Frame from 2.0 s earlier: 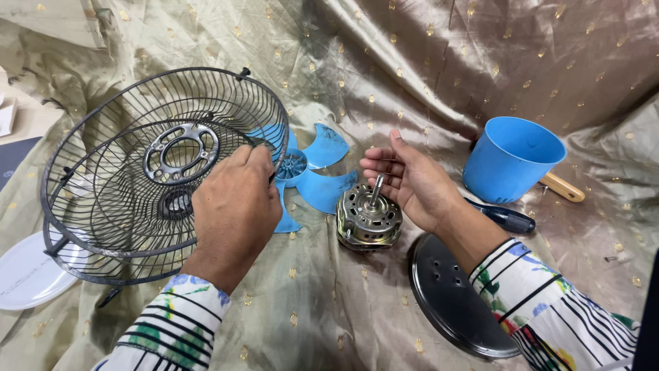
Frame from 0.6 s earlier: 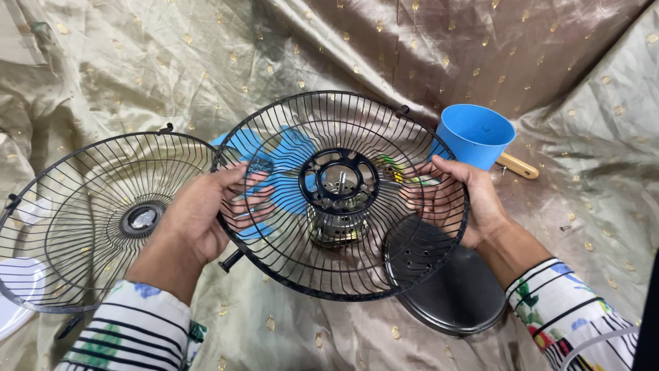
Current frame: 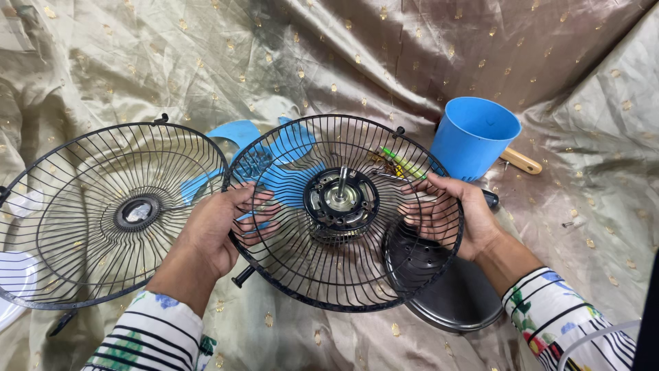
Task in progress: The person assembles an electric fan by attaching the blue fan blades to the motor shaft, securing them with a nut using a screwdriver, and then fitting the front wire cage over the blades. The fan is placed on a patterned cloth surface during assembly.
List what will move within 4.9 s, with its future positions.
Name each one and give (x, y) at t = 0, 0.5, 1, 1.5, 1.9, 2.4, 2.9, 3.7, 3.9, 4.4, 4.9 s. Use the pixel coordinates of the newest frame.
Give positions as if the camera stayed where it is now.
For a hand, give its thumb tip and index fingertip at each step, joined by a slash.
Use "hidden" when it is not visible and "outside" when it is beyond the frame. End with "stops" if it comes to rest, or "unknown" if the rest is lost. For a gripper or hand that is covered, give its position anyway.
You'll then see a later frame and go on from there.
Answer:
black wire fan grille with open ring hub: (342, 204) (340, 207) (340, 207) (339, 206) (342, 207) (337, 218) (336, 215) (333, 216) stops
left hand: (247, 185)/(260, 192) (247, 189)/(259, 197) (245, 188)/(258, 196) (245, 185)/(256, 192) (229, 162)/(235, 183) (260, 125)/(265, 133) (281, 139)/(289, 150) stops
right hand: (432, 174)/(406, 190) (431, 181)/(405, 195) (431, 176)/(404, 194) (430, 172)/(403, 193) (444, 142)/(422, 172) (408, 128)/(399, 133) (378, 130)/(367, 132) (355, 170)/(349, 167) stops

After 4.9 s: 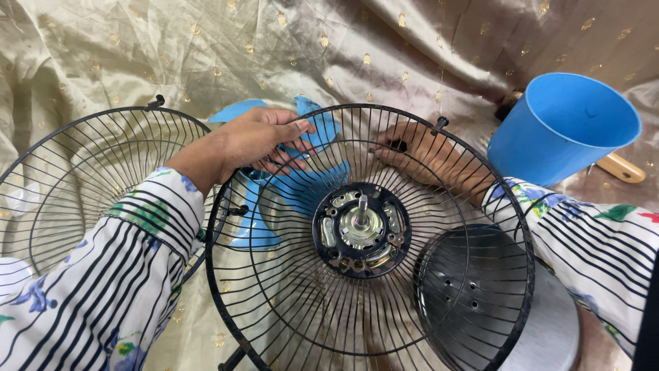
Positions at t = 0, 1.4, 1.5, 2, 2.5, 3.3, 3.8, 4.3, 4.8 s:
black wire fan grille with open ring hub: (362, 233) (369, 241) (373, 244) (370, 247) (372, 241) stops
small metal screw: hidden (351, 190) (354, 195) (367, 193) (362, 190) (352, 207) (353, 210) (353, 210) hidden
left hand: (303, 123)/(312, 135) (249, 194)/(238, 182) (249, 185)/(246, 187) (250, 161)/(256, 167) (265, 145)/(271, 151) (266, 146)/(272, 159) stops
right hand: (394, 154)/(386, 146) (362, 196)/(354, 187) (363, 201)/(358, 192) (374, 201)/(372, 194) (373, 196)/(363, 186) (364, 211)/(351, 197) (368, 214)/(355, 199) (367, 214)/(350, 201) (361, 222)/(347, 210)

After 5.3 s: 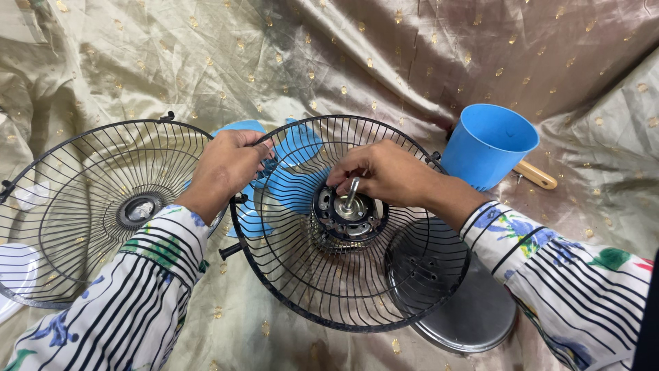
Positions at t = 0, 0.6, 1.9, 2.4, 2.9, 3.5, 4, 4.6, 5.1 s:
black-handled screwdriver: hidden hidden hidden hidden (440, 201) (449, 182) (506, 126) (396, 121) (389, 124)
left hand: (269, 145)/(271, 155) (261, 151)/(269, 165) (259, 161)/(272, 165) (262, 161)/(273, 166) (337, 188)/(330, 154) (352, 213)/(333, 167) (349, 215)/(326, 165) stops
right hand: (341, 188)/(328, 181) (335, 189)/(336, 182) (339, 186)/(330, 181) (368, 163)/(363, 160) (467, 202)/(470, 190) (473, 197)/(484, 177) (517, 101)/(560, 97) (405, 78)/(442, 74) (397, 84)/(431, 75)

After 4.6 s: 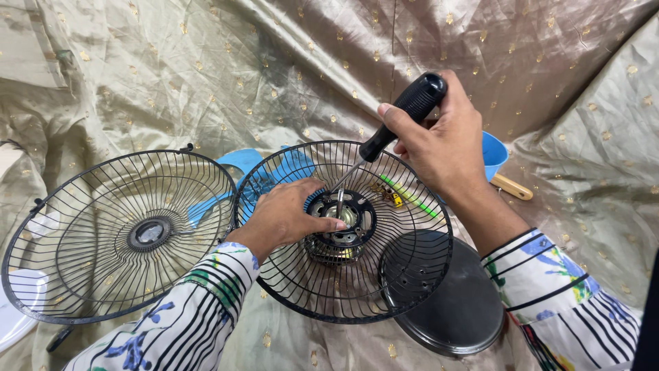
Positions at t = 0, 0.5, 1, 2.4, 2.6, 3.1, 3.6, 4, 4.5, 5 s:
black-handled screwdriver: (379, 142) (373, 145) (357, 145) (342, 136) (344, 137) (347, 136) (356, 138) (357, 139) (355, 134) (350, 133)
left hand: (342, 230)/(318, 185) (343, 229)/(319, 185) (343, 230)/(319, 186) (343, 228)/(312, 168) (342, 227)/(316, 170) (341, 229)/(317, 172) (344, 226)/(318, 170) (342, 235)/(324, 184) (342, 239)/(325, 184) (343, 238)/(322, 171)
right hand: (384, 106)/(415, 102) (378, 111)/(405, 103) (350, 115)/(380, 78) (356, 75)/(340, 52) (342, 81)/(362, 71) (356, 87)/(344, 68) (349, 97)/(387, 88) (382, 118)/(362, 81) (343, 87)/(404, 106) (357, 101)/(350, 69)

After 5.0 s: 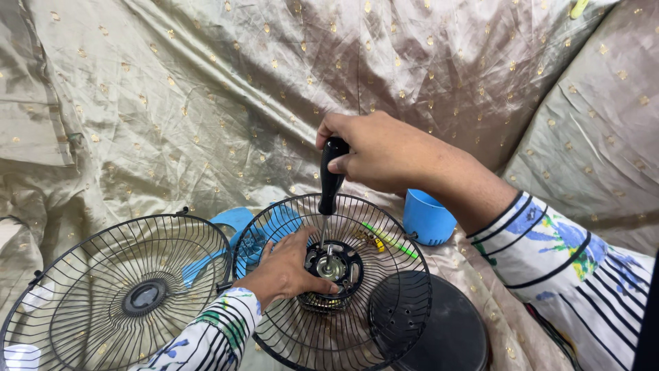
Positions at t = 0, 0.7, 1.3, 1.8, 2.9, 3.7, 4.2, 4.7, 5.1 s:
right hand: (332, 170)/(324, 144) (331, 164)/(324, 145) (313, 157)/(345, 149) (328, 159)/(330, 138) (333, 171)/(320, 149) (337, 176)/(328, 158) (325, 167)/(353, 150) (333, 170)/(324, 144) (317, 166)/(349, 150)

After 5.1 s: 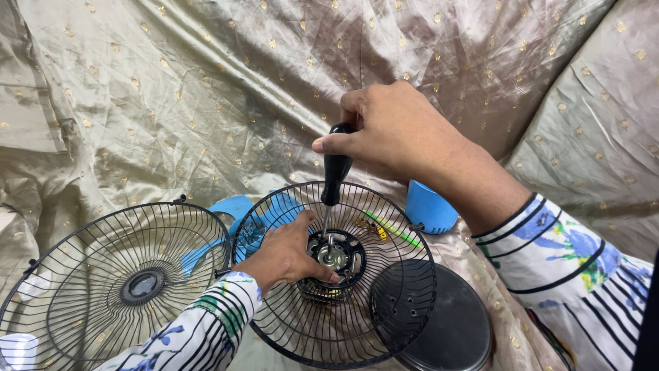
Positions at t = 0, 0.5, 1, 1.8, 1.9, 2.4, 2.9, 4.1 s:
right hand: (321, 149)/(355, 133) (330, 157)/(324, 136) (316, 150)/(341, 135) (336, 169)/(319, 147) (334, 165)/(335, 144) (345, 172)/(330, 149) (325, 162)/(334, 148) (318, 149)/(360, 139)

